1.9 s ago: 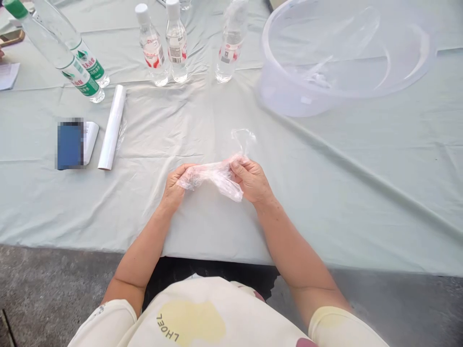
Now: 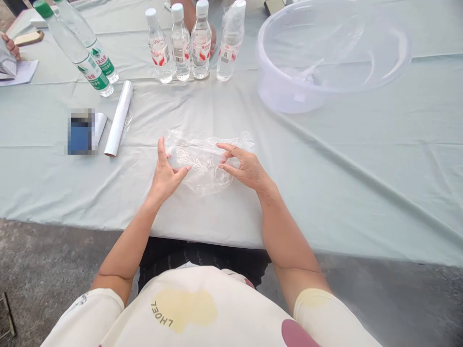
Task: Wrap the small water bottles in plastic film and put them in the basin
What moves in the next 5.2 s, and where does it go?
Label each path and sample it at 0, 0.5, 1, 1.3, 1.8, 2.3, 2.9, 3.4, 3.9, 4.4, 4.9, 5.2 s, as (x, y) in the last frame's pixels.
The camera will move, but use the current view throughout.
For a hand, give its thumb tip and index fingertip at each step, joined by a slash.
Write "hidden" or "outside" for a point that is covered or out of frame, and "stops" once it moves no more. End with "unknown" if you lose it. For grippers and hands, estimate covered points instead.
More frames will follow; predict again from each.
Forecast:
small red-label water bottle: (200, 43) (200, 43) (200, 43) (200, 43) (204, 38) (189, 153) (181, 172) (185, 173) (191, 173) (224, 164) (250, 168) (275, 160)
clear plastic film sheet: (206, 163) (220, 169) (223, 166) (219, 165) (210, 161) (217, 166) (215, 170) (217, 172) (219, 170) (234, 156) (249, 162) (273, 158)
left hand: (187, 166)/(164, 137) (175, 173)/(178, 161) (195, 202)/(196, 173) (185, 204)/(186, 168) (189, 207)/(186, 164) (190, 207)/(183, 161) (183, 200)/(173, 180) (182, 203)/(184, 204) (194, 203)/(200, 205) (256, 220)/(253, 201) unknown
right hand: (220, 165)/(214, 148) (262, 200)/(255, 193) (228, 162)/(221, 155) (232, 119)/(229, 115) (197, 54)/(203, 46) (188, 159)/(203, 163) (181, 155)/(190, 147) (179, 165)/(186, 168) (191, 163)/(196, 167) (243, 161)/(237, 161) (228, 174)/(243, 156) (268, 164)/(279, 156)

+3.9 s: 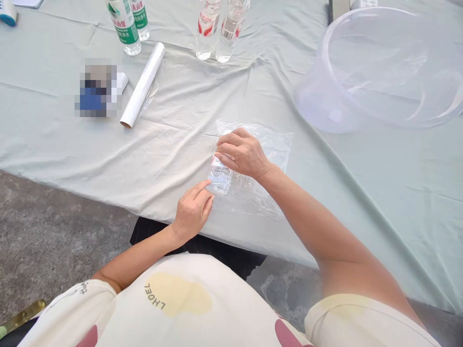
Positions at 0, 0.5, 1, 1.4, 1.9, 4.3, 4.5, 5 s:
small red-label water bottle: (222, 166) (253, 164) (275, 174) (299, 171) (303, 142) (284, 31) stops
clear plastic film sheet: (250, 169) (261, 157) (268, 166) (292, 168) (303, 135) (288, 23) stops
clear plastic film sheet: hidden hidden (433, 67) (433, 67) (433, 67) outside (313, 94) (231, 135)
left hand: (210, 196)/(214, 200) (265, 226)/(267, 207) unknown
right hand: (215, 153)/(217, 159) (272, 165)/(261, 163) (252, 175)/(270, 159) (296, 174)/(305, 168) (295, 153)/(308, 147) outside/(460, 5) (337, 121)/(311, 123) (268, 156)/(266, 139)

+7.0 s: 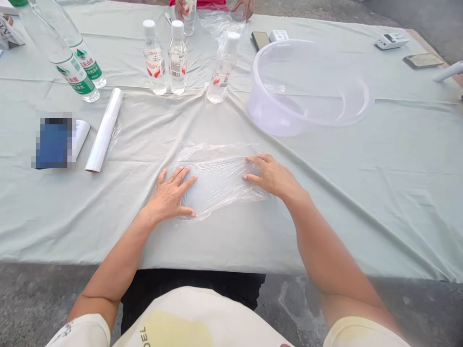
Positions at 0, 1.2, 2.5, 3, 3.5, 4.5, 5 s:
small red-label water bottle: (177, 60) (187, 162) (185, 183) (184, 184) (189, 184) (209, 192) (223, 198)
clear plastic film sheet: (219, 179) (209, 179) (219, 181) (207, 178) (223, 190) (223, 196) (229, 194)
left hand: (194, 212)/(196, 179) (171, 183)/(173, 156) (172, 203)/(174, 208) (186, 207)/(173, 200) (188, 207)/(185, 199) (207, 226)/(215, 229) (233, 251)/(235, 237)
right hand: (245, 176)/(246, 162) (186, 169)/(191, 174) (249, 226)/(248, 225) (209, 189)/(210, 180) (252, 189)/(248, 177) (219, 184)/(218, 167) (262, 171)/(256, 162)

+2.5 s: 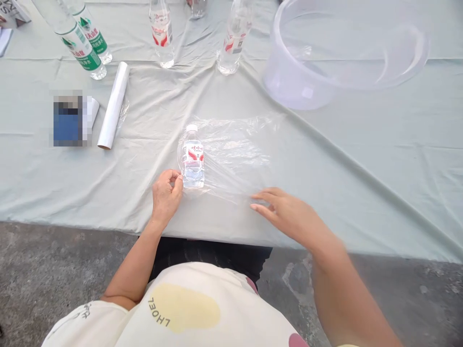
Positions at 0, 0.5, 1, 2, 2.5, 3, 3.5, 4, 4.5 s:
small red-label water bottle: (193, 158) (192, 159) (197, 159) (217, 168) (231, 175) (239, 176) (246, 174) (241, 176) (245, 179)
clear plastic film sheet: (228, 157) (216, 154) (232, 165) (232, 173) (238, 172) (242, 174) (251, 171) (243, 175) (251, 175)
left hand: (180, 178)/(182, 182) (194, 181)/(181, 174) (195, 181)/(193, 173) (215, 200)/(222, 204) (239, 225)/(242, 212) (240, 232)/(253, 233) (241, 197)/(230, 192) (239, 179)/(233, 184) (246, 199)/(231, 181)
right hand: (257, 201)/(256, 202) (217, 165)/(218, 156) (263, 162)/(259, 151) (228, 159)/(228, 142) (275, 146)/(269, 138) (247, 173)/(237, 168) (247, 202)/(260, 187) (245, 224)/(246, 224) (220, 222)/(212, 214)

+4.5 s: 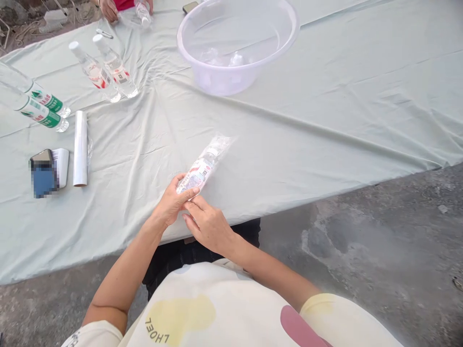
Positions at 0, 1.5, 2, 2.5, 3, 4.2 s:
small red-label water bottle: (200, 171) (156, 67) (157, 63) stops
clear plastic film sheet: (205, 166) (155, 65) (156, 59) stops
clear plastic film sheet: (236, 60) (236, 60) (236, 60) (223, 24) (185, 162) (211, 146)
left hand: (200, 187)/(192, 177) (177, 164)/(174, 151) (176, 163)/(177, 154) (171, 160)/(176, 156) (167, 159)/(167, 159) (180, 179)/(184, 180)
right hand: (188, 214)/(180, 210) (139, 33)/(144, 33) (179, 10)/(188, 21) (213, 35)/(211, 46) (175, 164)/(179, 156) (216, 122)/(219, 122)

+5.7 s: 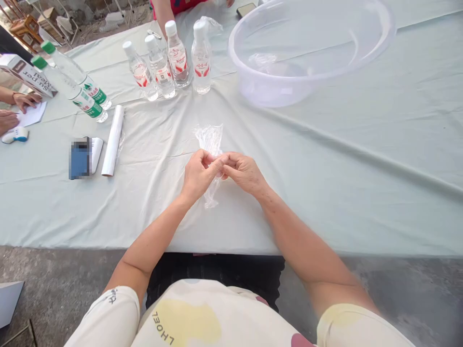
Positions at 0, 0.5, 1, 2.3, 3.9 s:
small red-label water bottle: (178, 56) (178, 56) (178, 56) (178, 56) (179, 146)
clear plastic film sheet: (211, 162) (211, 163) (205, 155) (212, 173) (209, 177)
left hand: (221, 157)/(209, 165) (216, 154)/(209, 161) (171, 148)/(168, 152) (199, 186)/(206, 162) (153, 149)/(155, 140)
right hand: (216, 164)/(214, 164) (215, 167)/(206, 164) (238, 155)/(233, 154) (212, 211)/(204, 210) (178, 127)/(183, 140)

